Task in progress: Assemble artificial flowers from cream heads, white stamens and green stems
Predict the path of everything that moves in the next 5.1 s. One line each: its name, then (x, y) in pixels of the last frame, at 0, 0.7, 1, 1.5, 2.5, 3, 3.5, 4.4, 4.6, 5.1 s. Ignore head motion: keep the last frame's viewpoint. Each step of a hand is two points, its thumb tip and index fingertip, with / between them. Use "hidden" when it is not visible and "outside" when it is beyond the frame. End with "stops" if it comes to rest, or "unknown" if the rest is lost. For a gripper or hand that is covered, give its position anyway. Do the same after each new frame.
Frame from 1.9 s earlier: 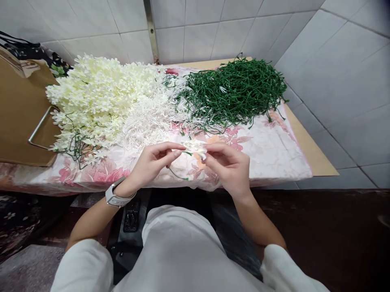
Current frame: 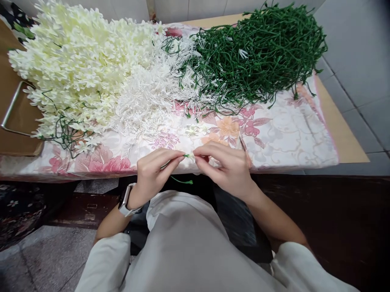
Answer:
cream flower head: (191, 156) (188, 151) (188, 151) (188, 149) (188, 151) (189, 152) (191, 153) (196, 144) stops
forked green stem: (174, 173) (176, 164) (176, 164) (176, 163) (177, 165) (178, 166) (180, 167) (163, 160) (166, 162) (182, 160)
left hand: (180, 159)/(187, 155) (182, 154)/(186, 151) (182, 153)/(186, 150) (180, 153)/(184, 149) (182, 154)/(185, 152) (183, 154)/(187, 152) (184, 155)/(192, 154) (181, 148)/(179, 147) (180, 148)/(178, 147) (185, 146)/(187, 137)
right hand: (198, 156)/(192, 159) (191, 150)/(189, 153) (192, 150)/(189, 152) (192, 148)/(189, 148) (191, 150)/(189, 152) (192, 152)/(191, 153) (190, 153)/(191, 154) (194, 146)/(196, 144) (194, 145)/(197, 144) (201, 146)/(196, 147)

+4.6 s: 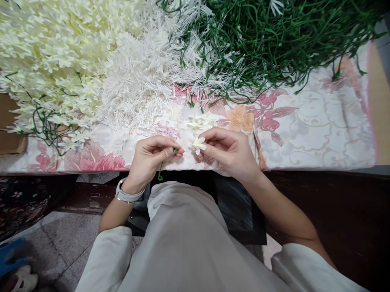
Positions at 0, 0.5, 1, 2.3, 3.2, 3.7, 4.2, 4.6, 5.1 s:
cream flower head: (199, 145) (199, 148) (194, 150) (191, 156) (141, 146) (131, 142) (146, 139) (162, 135) (162, 143)
forked green stem: (163, 162) (182, 159) (166, 162) stops
white stamen: hidden hidden hidden hidden hidden hidden (167, 98) (167, 134) (163, 143)
left hand: (179, 150)/(176, 147) (186, 145)/(187, 134) (188, 148)/(189, 146) (184, 152)/(190, 144) (141, 148)/(137, 134) (129, 146)/(128, 131) (141, 141)/(138, 128) (157, 136)/(154, 126) (161, 140)/(159, 137)
right hand: (197, 147)/(200, 143) (204, 147)/(199, 148) (200, 149)/(195, 151) (198, 154)/(197, 153) (230, 118)/(222, 115) (165, 103)/(164, 109) (168, 99)/(170, 99) (169, 132)/(178, 123) (163, 146)/(164, 143)

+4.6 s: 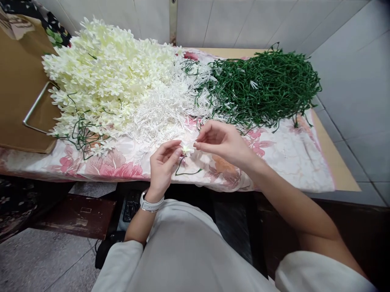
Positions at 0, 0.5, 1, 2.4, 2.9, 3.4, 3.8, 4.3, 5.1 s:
cream flower head: (185, 149) (186, 155) (192, 156) (186, 153) (187, 151) (189, 155) (196, 158) stops
left hand: (182, 149)/(179, 142) (184, 153)/(182, 150) (190, 159)/(191, 152) (183, 152)/(184, 150) (184, 152)/(183, 150) (189, 154)/(186, 152) (192, 160)/(194, 158) (190, 159)/(188, 152) (189, 157)/(190, 156)
right hand: (194, 147)/(200, 141) (189, 156)/(189, 154) (193, 158)/(193, 156) unknown

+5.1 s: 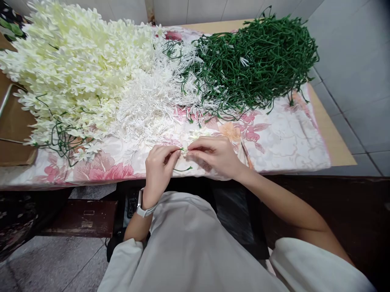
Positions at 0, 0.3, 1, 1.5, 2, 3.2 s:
cream flower head: (185, 151) (185, 151) (187, 154) (188, 154) (189, 156) (191, 157)
forked green stem: (177, 165) (177, 166) (180, 169) (182, 170) stops
left hand: (180, 152)/(180, 150) (179, 152)/(180, 150) (182, 158)/(185, 154) (182, 158)/(188, 155) (183, 159)/(190, 156) (186, 159)/(188, 158)
right hand: (189, 152)/(188, 153) (192, 149)/(186, 149) (191, 152)/(189, 155) (191, 153)/(190, 158) (192, 156)/(190, 158) (194, 155)/(192, 160)

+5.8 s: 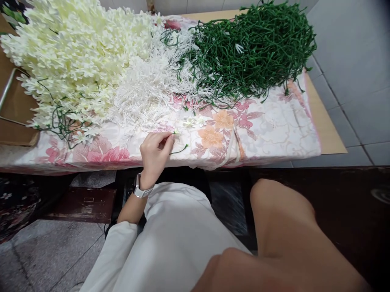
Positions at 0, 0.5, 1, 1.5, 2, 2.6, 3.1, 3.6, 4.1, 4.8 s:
cream flower head: (179, 133) (177, 126) (169, 120) stops
forked green stem: (172, 149) (171, 145) (167, 132) (159, 142) stops
cream flower head: (195, 122) (195, 122) (193, 120) (187, 125) (143, 127) (150, 126) (150, 127) (152, 127) (158, 135) (175, 139)
white stamen: hidden hidden hidden hidden (170, 112) (151, 125) (151, 126) (151, 124) hidden hidden
left hand: (174, 136)/(173, 136) (172, 130)/(172, 131) (176, 140)/(178, 133) (180, 129)/(185, 127) (146, 127)/(144, 124) (151, 131)/(148, 123) (151, 131)/(149, 123) (145, 128)/(149, 122) (153, 135)/(146, 123) (171, 140)/(160, 126)

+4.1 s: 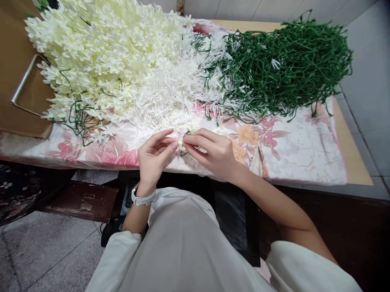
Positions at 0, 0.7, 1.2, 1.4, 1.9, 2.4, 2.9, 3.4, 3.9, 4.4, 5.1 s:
cream flower head: (190, 128) (190, 128) (191, 128) (206, 132) (206, 129) (205, 130) (204, 132) (202, 131) (206, 134) (209, 134) (217, 144)
forked green stem: (182, 151) (182, 151) (191, 142) (194, 138) (192, 136) (193, 137) (194, 139) (192, 138) (195, 141) (198, 143) (203, 150)
cream flower head: (181, 144) (206, 151) (218, 144) (217, 146) (218, 148) (217, 149) (219, 154) (219, 152) (220, 155) (223, 156) (225, 157)
left hand: (179, 144)/(172, 130) (200, 152)/(189, 136) (205, 148)/(204, 144) (208, 150)/(209, 148) (208, 152)/(209, 149) (208, 152)/(209, 150) (210, 155)/(212, 154) (209, 154)/(211, 154) (211, 155)/(213, 155) (212, 154)/(212, 156) (211, 156)/(210, 158)
right hand: (187, 145)/(183, 144) (211, 152)/(205, 155) (223, 144)/(218, 145) (222, 147)/(217, 149) (221, 149)/(217, 152) (219, 149)/(215, 152) (219, 154)/(216, 157) (219, 153)/(217, 155) (219, 155)/(218, 158) (224, 156)/(222, 158) (231, 153)/(222, 164)

